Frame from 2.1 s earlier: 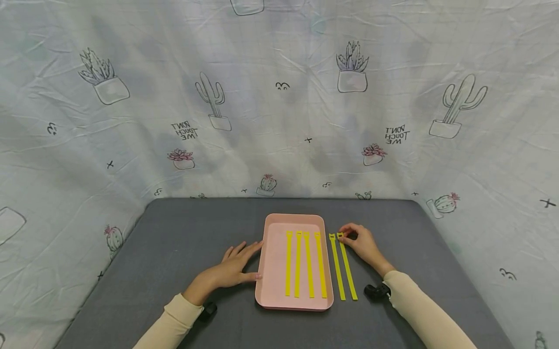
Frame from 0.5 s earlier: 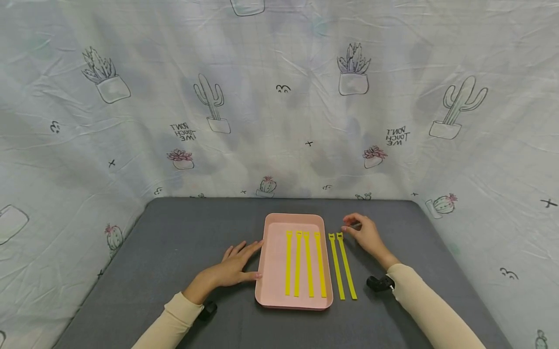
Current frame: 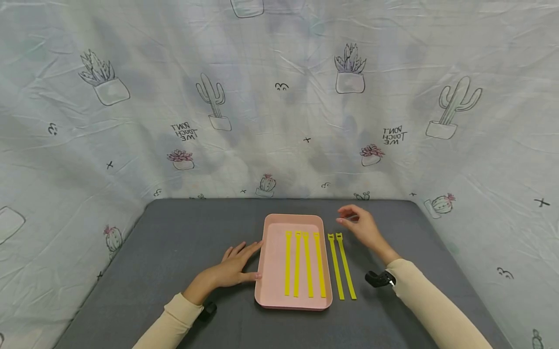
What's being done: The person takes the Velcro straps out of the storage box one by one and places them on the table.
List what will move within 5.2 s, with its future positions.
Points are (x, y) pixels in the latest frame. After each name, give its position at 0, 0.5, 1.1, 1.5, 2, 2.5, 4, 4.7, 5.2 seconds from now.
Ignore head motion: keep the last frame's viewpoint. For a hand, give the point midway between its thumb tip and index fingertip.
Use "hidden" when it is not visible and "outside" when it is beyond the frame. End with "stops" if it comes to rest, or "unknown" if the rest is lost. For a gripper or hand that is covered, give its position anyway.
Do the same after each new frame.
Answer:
right hand: (336, 217) (325, 212) (309, 211) (300, 214) (289, 221) (286, 225) (283, 236) stops

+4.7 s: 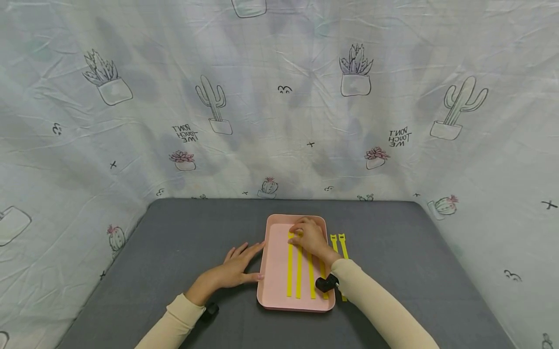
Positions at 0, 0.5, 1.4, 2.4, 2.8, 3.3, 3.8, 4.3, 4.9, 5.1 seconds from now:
yellow Velcro strap: (290, 266) (290, 266) (289, 267) (289, 265) (293, 267) (292, 263) (287, 250) (284, 245) (289, 233) (288, 232)
right hand: (286, 238) (286, 239) (286, 240) (285, 238) (286, 236) (286, 233) (285, 220) (284, 215) (290, 207) (290, 205)

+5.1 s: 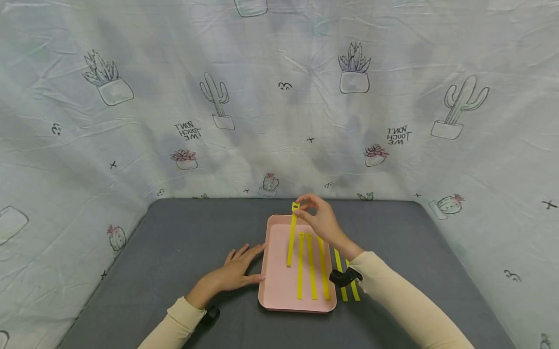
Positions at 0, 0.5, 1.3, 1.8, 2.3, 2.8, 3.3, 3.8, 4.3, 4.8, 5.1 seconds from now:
yellow Velcro strap: (292, 236) (295, 229) (322, 229) (344, 238) (359, 259) (358, 265) (356, 262) stops
right hand: (292, 208) (297, 202) (329, 199) (348, 209) (357, 227) (355, 232) (352, 231) (351, 231) (349, 231) stops

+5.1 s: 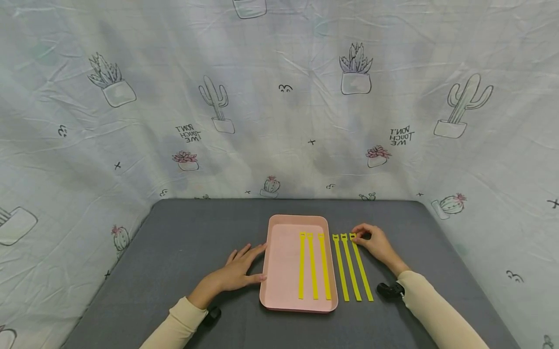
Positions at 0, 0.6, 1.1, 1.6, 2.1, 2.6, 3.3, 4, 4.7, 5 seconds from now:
right hand: (351, 238) (352, 239) (352, 238) (352, 231) (338, 226) (323, 225) (302, 224) (298, 228) (294, 236) (292, 232)

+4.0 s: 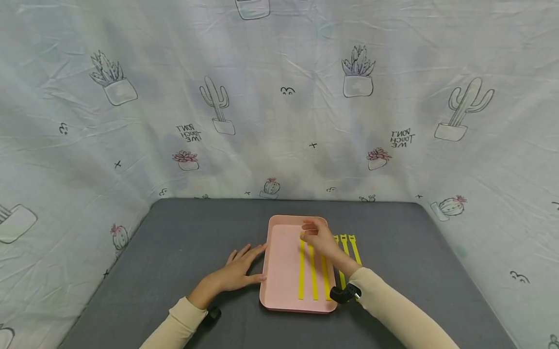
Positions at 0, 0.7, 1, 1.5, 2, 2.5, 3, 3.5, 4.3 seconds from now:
right hand: (299, 230) (295, 238) (294, 234) (287, 232) (288, 227) (288, 230) (285, 237) (286, 241) (285, 243)

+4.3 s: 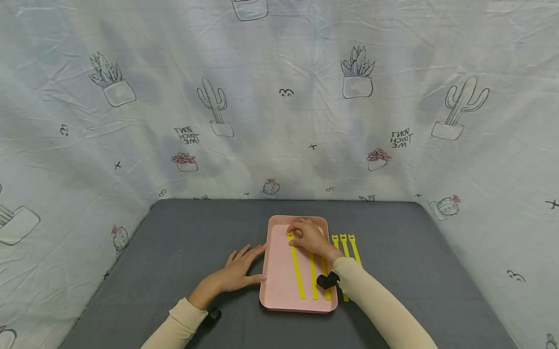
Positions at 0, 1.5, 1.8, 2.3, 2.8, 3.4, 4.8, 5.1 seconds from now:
yellow Velcro strap: (297, 266) (295, 260) (294, 257) (293, 255) (300, 246) (318, 233) (384, 266) (382, 268)
right hand: (285, 240) (285, 231) (285, 227) (283, 223) (294, 216) (316, 201) (374, 232) (372, 235)

